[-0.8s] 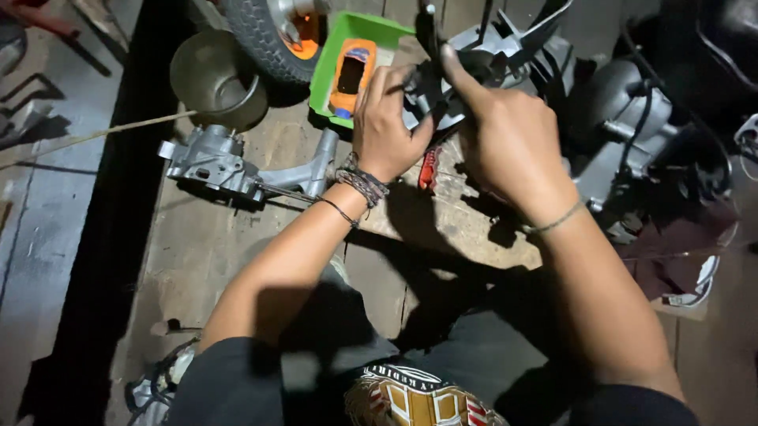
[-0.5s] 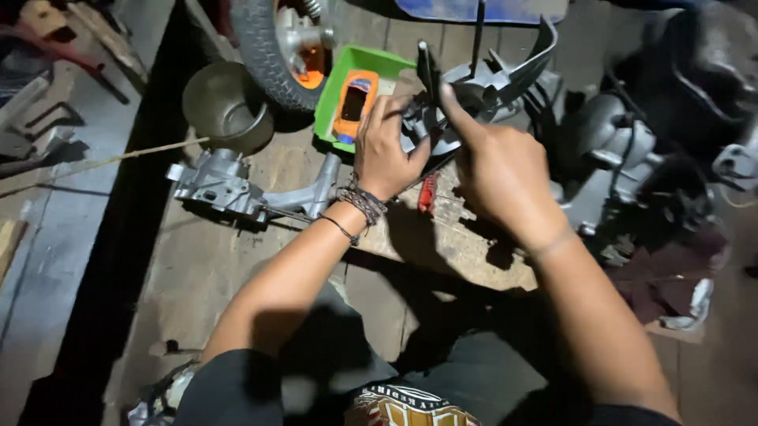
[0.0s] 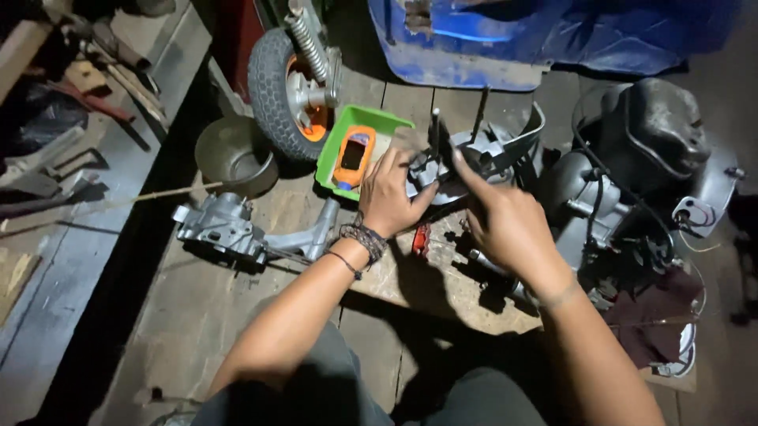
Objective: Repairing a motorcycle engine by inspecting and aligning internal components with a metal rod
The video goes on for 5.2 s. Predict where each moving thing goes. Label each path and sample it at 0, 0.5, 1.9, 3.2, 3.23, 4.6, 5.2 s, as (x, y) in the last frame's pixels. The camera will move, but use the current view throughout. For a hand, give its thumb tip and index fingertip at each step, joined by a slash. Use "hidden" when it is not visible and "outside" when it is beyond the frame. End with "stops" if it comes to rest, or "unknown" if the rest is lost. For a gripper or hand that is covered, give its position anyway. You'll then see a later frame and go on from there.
grey crankcase half with long studs: (476, 163) (489, 165) (477, 168) (466, 166) (466, 164) (448, 150) (474, 162)
dark flat metal rod tool: (445, 144) (450, 149) (444, 155) (457, 161) (459, 159) (455, 175) (439, 145)
left hand: (439, 185)/(420, 160) (450, 201)/(433, 169) (435, 194)/(418, 159) (416, 189)/(402, 158) (416, 189)/(403, 158) (407, 173)/(390, 156) (433, 188)/(416, 159)
right hand: (471, 215)/(455, 158) (478, 213)/(459, 155) (477, 219)/(456, 159) (494, 239)/(467, 170) (495, 238)/(468, 169) (495, 251)/(470, 184) (494, 214)/(450, 147)

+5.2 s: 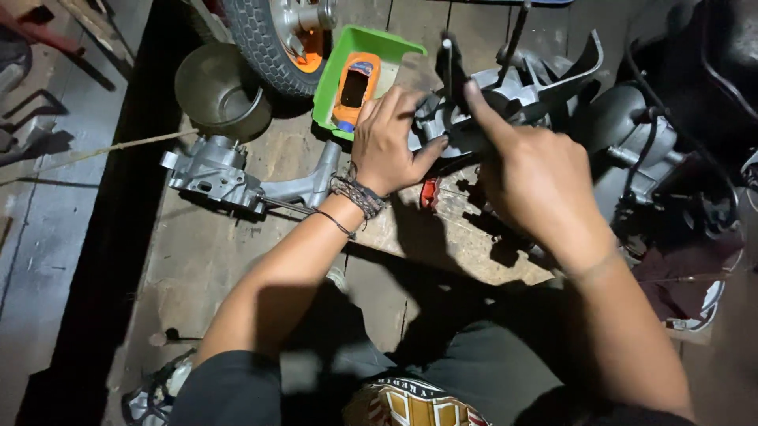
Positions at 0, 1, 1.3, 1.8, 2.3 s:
grey crankcase half with long studs: (500, 104) (476, 91) (499, 96) (500, 87) (487, 99)
dark flat metal rod tool: (457, 82) (506, 134) (467, 94) (453, 70) (471, 147)
left hand: (447, 139)/(427, 99) (436, 121)/(411, 94) (450, 133)/(427, 105) (446, 124)/(426, 97) (439, 136)/(413, 97)
right hand: (522, 172)/(472, 85) (561, 221)/(527, 141) (504, 185)/(482, 106) (490, 144)/(466, 72) (574, 233)/(493, 156)

